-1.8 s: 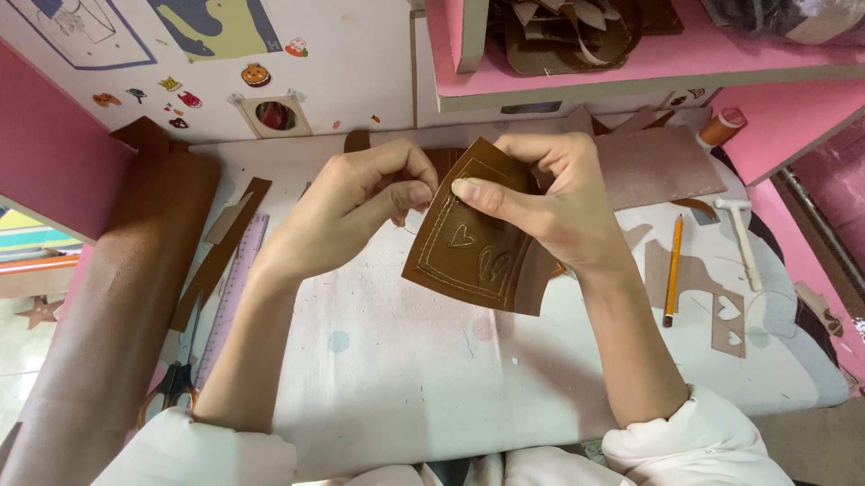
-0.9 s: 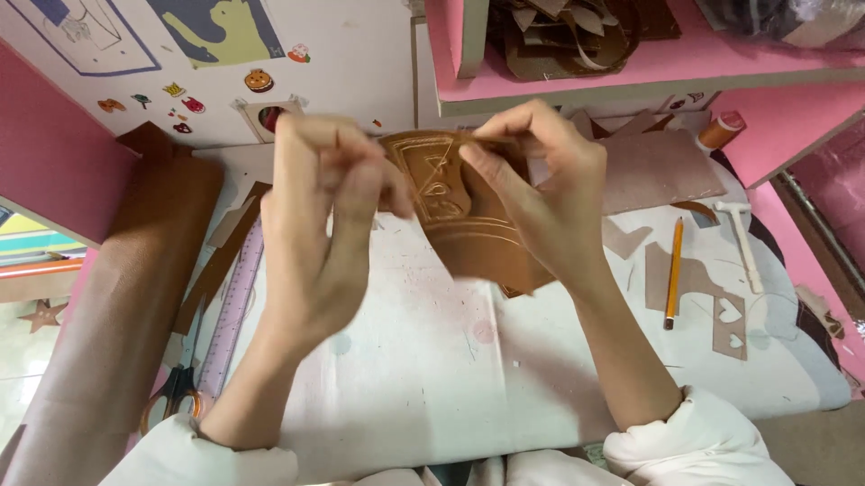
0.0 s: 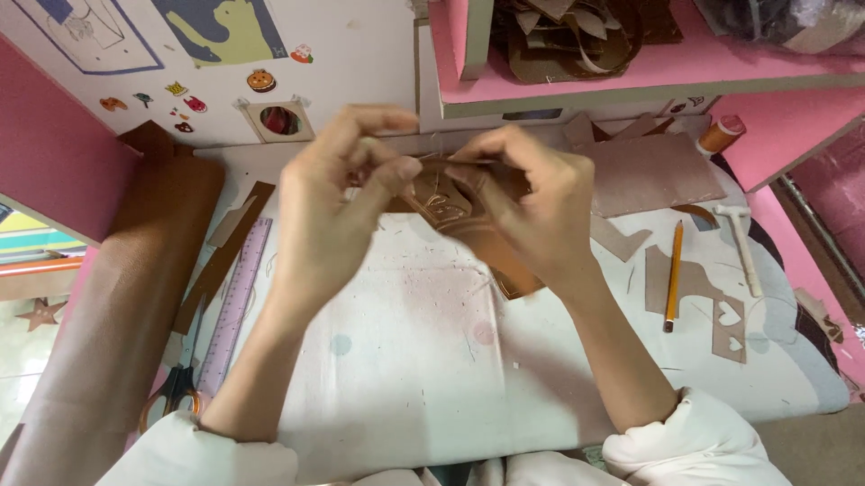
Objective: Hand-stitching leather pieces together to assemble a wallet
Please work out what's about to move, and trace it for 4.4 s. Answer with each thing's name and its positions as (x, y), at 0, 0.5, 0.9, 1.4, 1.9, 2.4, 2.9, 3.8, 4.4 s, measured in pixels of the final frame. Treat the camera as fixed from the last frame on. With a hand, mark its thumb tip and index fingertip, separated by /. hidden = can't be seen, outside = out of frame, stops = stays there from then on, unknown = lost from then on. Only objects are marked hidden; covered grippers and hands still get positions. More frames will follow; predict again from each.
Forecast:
brown leather panel with stitched hearts: (466, 213) (471, 205) (458, 219) (457, 227) (443, 232) (442, 231) (482, 232) (511, 247) (497, 237)
sewing needle with tan thread: (424, 159) (440, 203) (445, 166) (441, 169) (434, 153) (400, 160) (420, 171) (466, 196) (461, 191)
left hand: (415, 163)/(414, 125) (431, 197)/(434, 205) (449, 172)/(419, 183) (445, 176)/(420, 188) (422, 156)/(392, 156) (389, 125)/(422, 165) (345, 115)/(358, 100) (454, 198)/(458, 207) (443, 197)/(459, 199)
right hand: (453, 163)/(464, 159) (482, 130)/(488, 120) (456, 155)/(476, 145) (451, 165)/(462, 155) (429, 182)/(439, 172) (429, 196)/(437, 185) (475, 167)/(471, 187) (486, 175)/(483, 188) (474, 166)/(470, 186)

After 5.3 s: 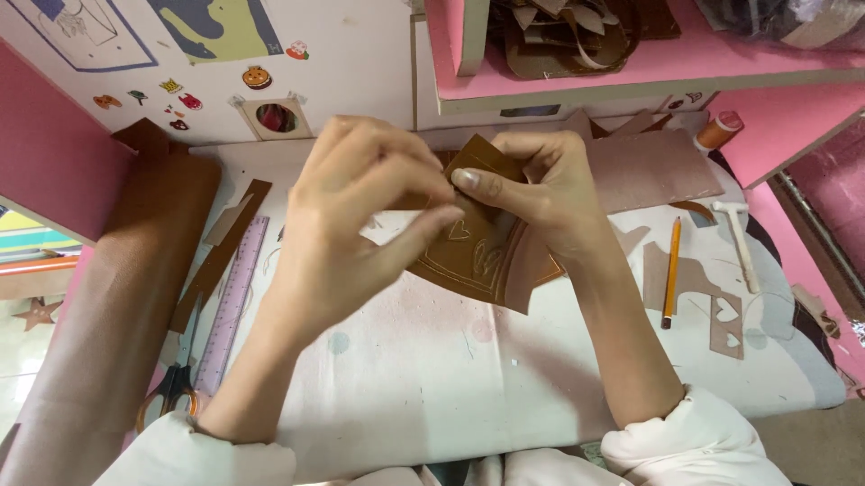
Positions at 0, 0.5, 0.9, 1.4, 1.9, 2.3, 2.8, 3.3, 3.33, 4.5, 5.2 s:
brown leather panel with stitched hearts: (478, 232) (472, 223) (484, 203) (454, 199) (454, 202) (460, 218) (467, 203) (454, 224) (454, 224) (448, 230) (435, 221)
sewing needle with tan thread: (451, 183) (446, 180) (438, 185) (429, 190) (421, 171) (414, 153) (412, 161) (442, 158) (443, 158) (431, 154) (419, 164)
left hand: (462, 202)/(445, 203) (449, 174)/(438, 179) (385, 177)/(381, 182) (418, 189)/(440, 181) (403, 181)/(412, 188) (395, 140)/(394, 142) (396, 164)/(417, 163) (431, 170)/(430, 178) (429, 170)/(429, 178) (413, 172)/(422, 181) (414, 153)/(410, 172)
right hand: (457, 176)/(467, 188) (459, 170)/(465, 180) (471, 132)/(479, 150) (453, 165)/(448, 190) (481, 177)/(450, 188) (438, 184)/(452, 168) (475, 134)/(484, 125) (459, 158)/(479, 150) (459, 158)/(479, 151) (453, 175)/(442, 166) (432, 193)/(446, 172)

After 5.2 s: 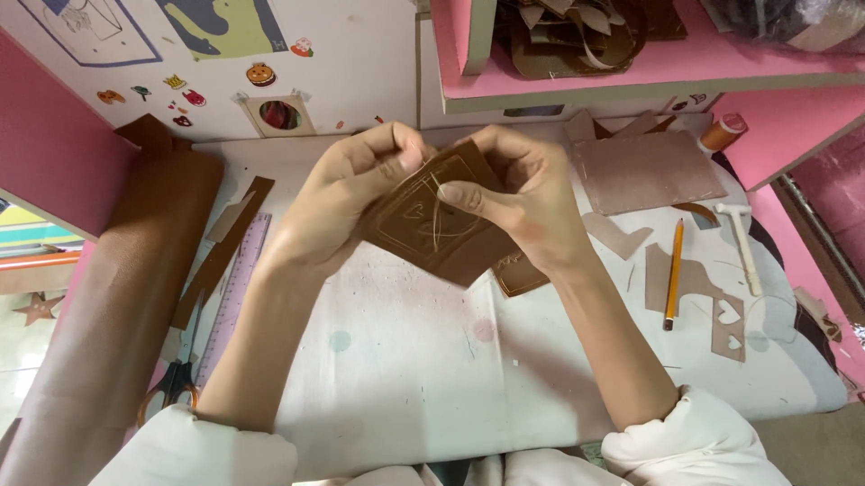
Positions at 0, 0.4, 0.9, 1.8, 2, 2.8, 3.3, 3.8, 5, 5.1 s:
brown leather panel with stitched hearts: (439, 219) (465, 223) (516, 241) (516, 239) (501, 228) (483, 223) (479, 202) (457, 203) (458, 242) (444, 247)
sewing needle with tan thread: (424, 162) (338, 86) (463, 183) (466, 186) (457, 183) hidden hidden hidden hidden hidden
left hand: (419, 151)/(415, 169) (328, 89)/(350, 98) (456, 188)/(466, 184) (450, 186)/(466, 189) (432, 189)/(455, 194) (454, 168)/(459, 168) (401, 154)/(397, 157) (436, 168)/(437, 181) (425, 177)/(437, 128) (428, 165)/(436, 135)
right hand: (437, 191)/(450, 170) (457, 174)/(446, 172) (472, 157)/(481, 185) (480, 168)/(479, 183) (476, 159)/(462, 174) (459, 161)/(464, 169) (469, 148)/(476, 141) (460, 164)/(448, 180) (439, 164)/(506, 186) (426, 181)/(432, 180)

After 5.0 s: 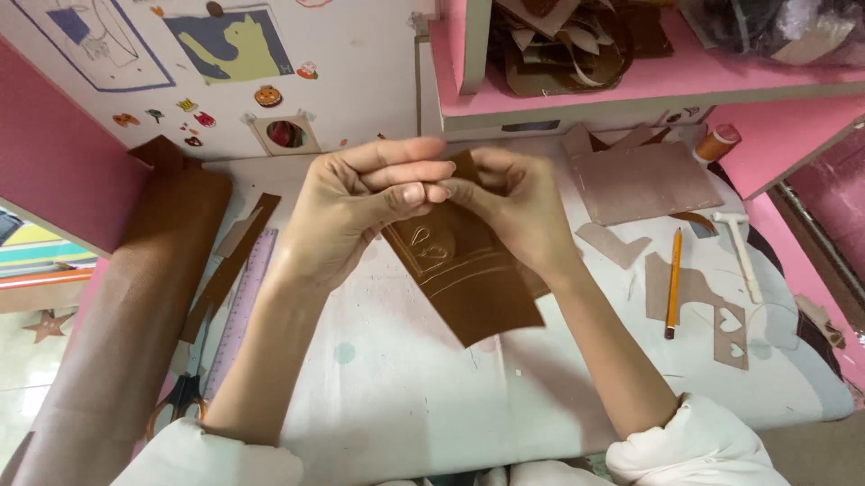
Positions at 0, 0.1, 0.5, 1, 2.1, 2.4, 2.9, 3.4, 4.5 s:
brown leather panel with stitched hearts: (457, 254) (444, 259) (476, 246) (478, 203) (460, 236) (454, 222) (443, 235) (454, 247) (496, 258)
sewing needle with tan thread: hidden hidden hidden (435, 190) (443, 169) (448, 186) (432, 183) (368, 121) (464, 199)
left hand: (424, 193)/(435, 146) (426, 181)/(434, 152) (462, 198)/(481, 201) (414, 185)/(440, 181) (429, 176)/(428, 190) (440, 180)/(419, 191) (427, 184)/(433, 199) (369, 125)/(380, 137) (453, 206)/(457, 208)
right hand: (438, 179)/(501, 199) (426, 196)/(432, 195) (462, 171)/(466, 172) (486, 132)/(500, 161) (453, 170)/(465, 165) (463, 187)/(450, 190) (437, 195)/(442, 188) (454, 187)/(456, 192) (472, 180)/(470, 191)

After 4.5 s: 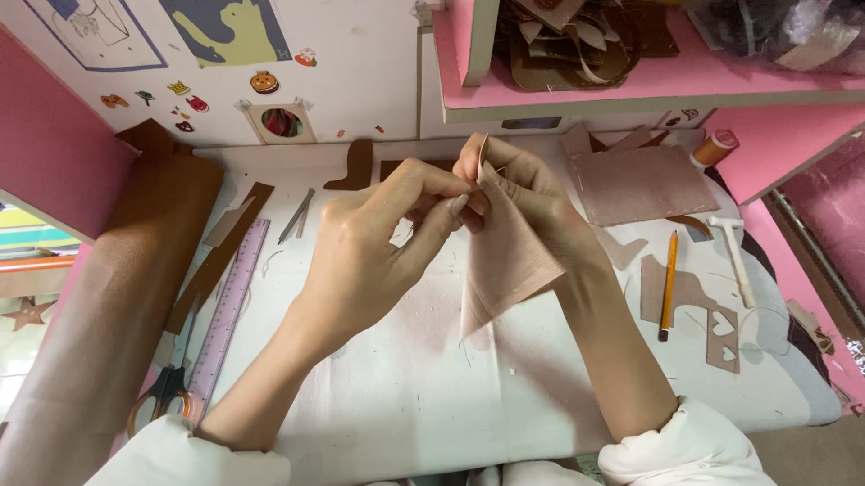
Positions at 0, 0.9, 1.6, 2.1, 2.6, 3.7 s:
brown leather panel with stitched hearts: (500, 254) (464, 232) (471, 237) (464, 202) (455, 211) (450, 214)
sewing needle with tan thread: (470, 192) hidden hidden hidden (446, 185) (443, 190)
left hand: (458, 199)/(462, 201) (415, 190)/(421, 177) (447, 179)/(445, 178) (378, 141)/(378, 143) (436, 186)/(448, 197) (440, 193)/(442, 206)
right hand: (479, 172)/(475, 185) (457, 181)/(469, 177) (464, 171)/(479, 175) (468, 156)/(469, 154) (475, 158)/(459, 178) (470, 166)/(456, 185)

